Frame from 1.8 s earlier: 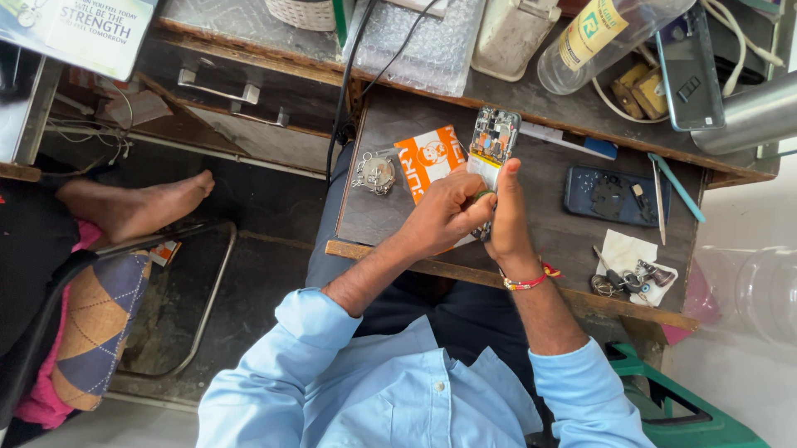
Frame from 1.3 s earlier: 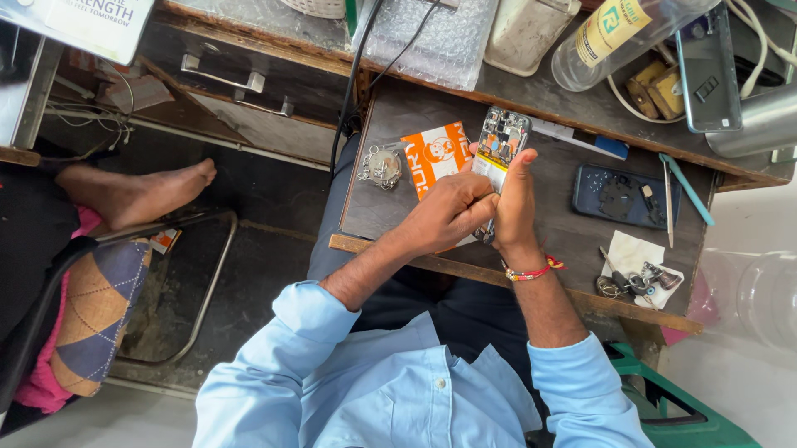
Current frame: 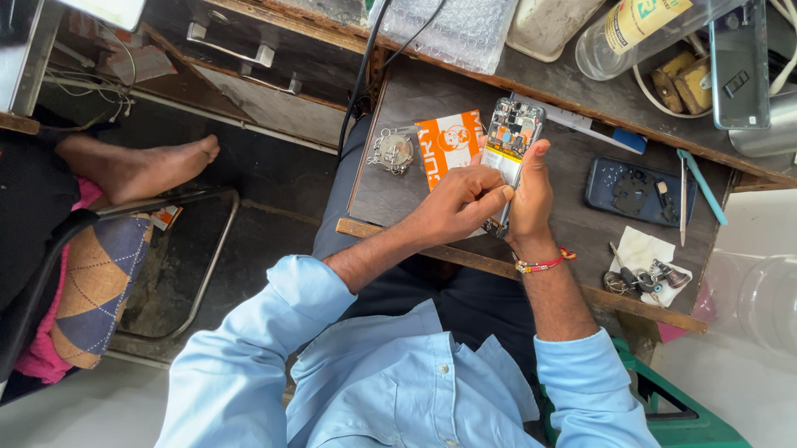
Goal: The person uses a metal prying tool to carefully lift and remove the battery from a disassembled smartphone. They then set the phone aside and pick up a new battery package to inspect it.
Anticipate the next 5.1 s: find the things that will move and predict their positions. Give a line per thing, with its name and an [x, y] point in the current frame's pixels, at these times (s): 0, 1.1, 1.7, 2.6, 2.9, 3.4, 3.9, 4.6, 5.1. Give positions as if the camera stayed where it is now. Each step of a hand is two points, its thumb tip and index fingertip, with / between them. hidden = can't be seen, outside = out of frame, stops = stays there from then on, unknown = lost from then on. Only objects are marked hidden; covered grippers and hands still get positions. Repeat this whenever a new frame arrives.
opened smartphone with exposed battery: [506, 159] [505, 162] [497, 165] [492, 170] [491, 172] [493, 177] stops
left hand: [507, 194]/[488, 206] [510, 203]/[477, 202] [500, 201]/[482, 205] [501, 192]/[476, 208] [501, 193]/[477, 211] [499, 199]/[483, 208] [487, 221]/[472, 216] [483, 224]/[466, 222] [487, 222]/[470, 223]
right hand: [552, 148]/[495, 137] [551, 150]/[484, 138] [538, 149]/[480, 138] [530, 147]/[474, 147] [527, 146]/[468, 150] [511, 177]/[476, 167] [507, 216]/[473, 156] [509, 218]/[467, 156] [515, 215]/[471, 157]

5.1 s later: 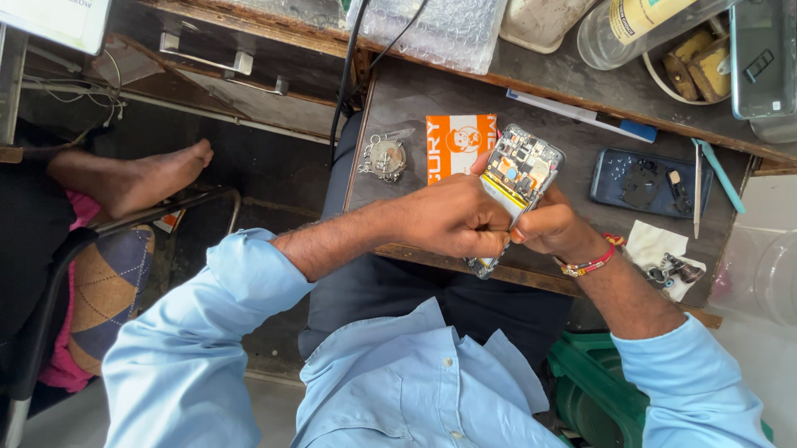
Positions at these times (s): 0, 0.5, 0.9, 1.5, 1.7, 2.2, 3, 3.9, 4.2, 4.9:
opened smartphone with exposed battery: [508, 197] [505, 199] [511, 186] [493, 189] [489, 210] [423, 196] [466, 224] [453, 227] [456, 226] [435, 229]
slim metal spudger with textured grip: hidden hidden hidden hidden hidden [550, 236] [550, 236] [544, 238] [555, 241] [573, 240]
left hand: [498, 243]/[479, 243] [503, 241]/[480, 244] [504, 224]/[476, 221] [398, 140]/[447, 133] [388, 144]/[491, 138] [318, 171]/[405, 126] [360, 170]/[486, 135] [367, 184]/[503, 158] [372, 197]/[511, 168] [360, 193]/[478, 153]
right hand: [528, 232]/[479, 167] [528, 229]/[474, 169] [531, 217]/[480, 151] [551, 165]/[462, 166] [537, 165]/[459, 191] [587, 210]/[573, 208] [509, 262]/[537, 155] [533, 239]/[539, 220] [545, 235]/[543, 223] [458, 322]/[465, 307]

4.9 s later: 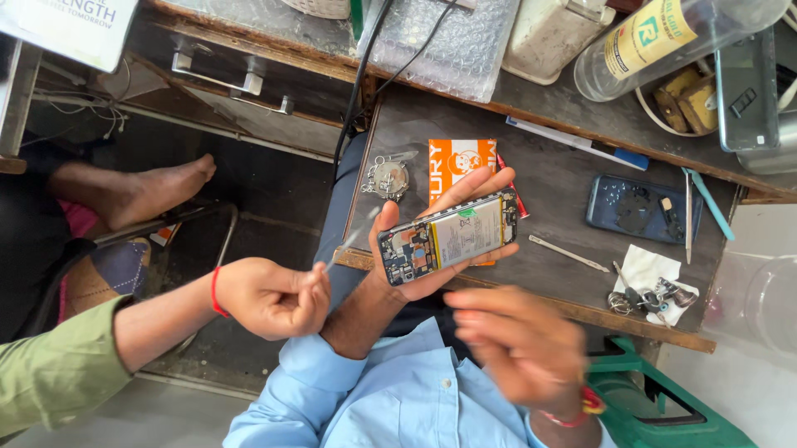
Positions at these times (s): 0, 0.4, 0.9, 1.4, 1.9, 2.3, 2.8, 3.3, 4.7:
opened smartphone with exposed battery: [448, 238] [480, 233] [469, 235] [472, 250] [474, 232] [497, 245] [503, 269] [495, 263] [491, 245]
flat metal prying blade: [355, 233] [388, 235] [439, 259] [490, 283] [539, 306] [491, 372] hidden hidden [591, 346]
left hand: [380, 200]/[491, 168] [360, 280]/[360, 283] [390, 248]/[424, 270] [401, 173]/[525, 178] [372, 171]/[472, 143] [397, 205]/[489, 149] [419, 179]/[539, 183] [394, 189]/[511, 182] [436, 314]/[468, 199]
right hand: [468, 329]/[475, 313] [379, 290]/[360, 257] [343, 305]/[346, 293] [559, 218]/[571, 197] [526, 275]/[529, 275] [487, 306]/[470, 303] [543, 277]/[538, 266] [573, 268]/[571, 256] [598, 350]/[624, 332]

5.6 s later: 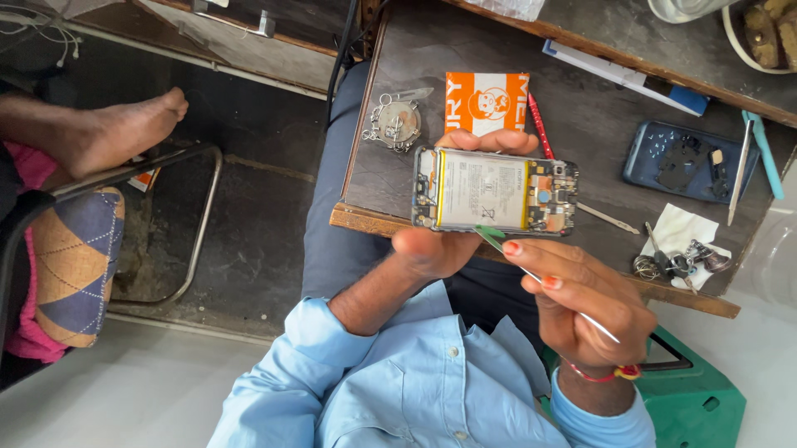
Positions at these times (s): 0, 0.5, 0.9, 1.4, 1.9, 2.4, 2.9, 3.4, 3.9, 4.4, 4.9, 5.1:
opened smartphone with exposed battery: [494, 193] [498, 176] [495, 176] [502, 182] [501, 177] [503, 176] [515, 185] [518, 184] [500, 177] [502, 178] [502, 175] [495, 173]
flat metal prying blade: [548, 285] [498, 283] [478, 250] [534, 263] [474, 244] [540, 280] [602, 272] [590, 261] [519, 277] [522, 275] [526, 276] [506, 263]
left hand: [396, 250]/[470, 147] [375, 187]/[474, 148] [375, 196]/[473, 151] [376, 161]/[490, 143] [399, 155]/[477, 141] [382, 159]/[480, 140] [388, 159]/[499, 144] [394, 157]/[507, 143] [379, 167]/[474, 147] [375, 166]/[477, 142] [376, 162]/[470, 147] [371, 166]/[464, 143]
right hand: [532, 280]/[558, 271] [491, 266]/[509, 278] [470, 279]/[481, 289] [526, 257]/[552, 254] [470, 272]/[485, 289] [538, 280]/[557, 277] [590, 257]/[610, 254] [575, 249]/[594, 248] [511, 271]/[522, 281] [515, 271]/[530, 280] [515, 263]/[529, 277] [500, 266]/[507, 272]

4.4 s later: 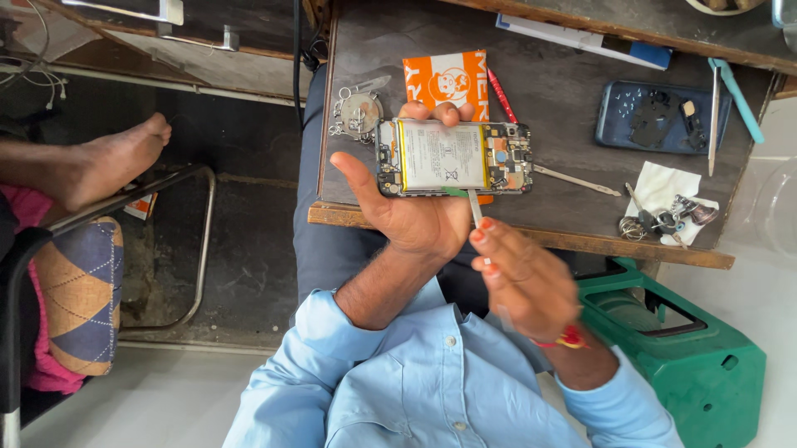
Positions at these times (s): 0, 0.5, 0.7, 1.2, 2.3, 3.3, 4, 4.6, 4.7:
opened smartphone with exposed battery: [453, 158] [453, 155] [446, 154] [452, 153] [460, 159] [480, 169] [483, 168] [488, 170] [489, 170]
flat metal prying blade: [487, 253] [491, 253] [476, 244] [534, 256] [454, 235] [519, 246] [513, 256] [540, 227] [539, 229]
left hand: [327, 163]/[423, 126] [328, 159]/[417, 131] [323, 163]/[409, 128] [329, 153]/[422, 117] [362, 149]/[425, 132] [412, 161]/[466, 144] [415, 156]/[465, 148] [421, 156]/[472, 148] [421, 157]/[473, 147]
right hand: [481, 250]/[493, 257] [481, 242]/[492, 253] [471, 247]/[476, 252] [516, 240]/[531, 241] [455, 254]/[461, 260] [503, 229]/[519, 227] [498, 240]/[521, 235] [528, 219]/[548, 216] [524, 217]/[544, 218]

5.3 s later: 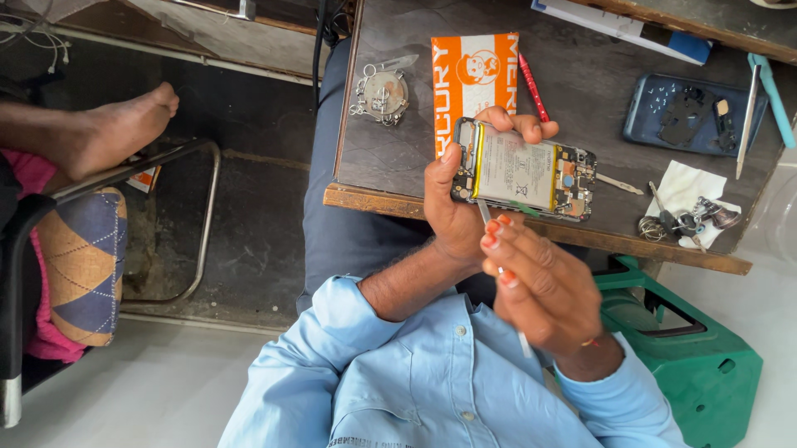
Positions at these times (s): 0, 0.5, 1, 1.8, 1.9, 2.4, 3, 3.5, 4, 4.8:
opened smartphone with exposed battery: [523, 171] [507, 163] [510, 168] [509, 175] [513, 176] [531, 177] [536, 172] [513, 163] [515, 166] [495, 164]
flat metal prying blade: [504, 276] [478, 265] [492, 281] [480, 277] [488, 281] [571, 277] [596, 240] [542, 322] [606, 261] [496, 252]
left hand: [448, 146]/[504, 142] [438, 160]/[490, 134] [454, 178]/[488, 138] [430, 174]/[490, 144] [437, 175]/[492, 146] [463, 185]/[492, 159] [464, 177]/[494, 154] [435, 157]/[470, 142] [430, 152]/[473, 145] [419, 153]/[453, 133]
right hand: [491, 256]/[507, 271] [472, 267]/[481, 274] [488, 265]/[499, 276] [458, 282]/[480, 277] [464, 286]/[491, 281] [556, 264]/[572, 256] [576, 221]/[590, 208] [516, 327]/[553, 317] [594, 244]/[611, 234] [476, 263]/[488, 260]

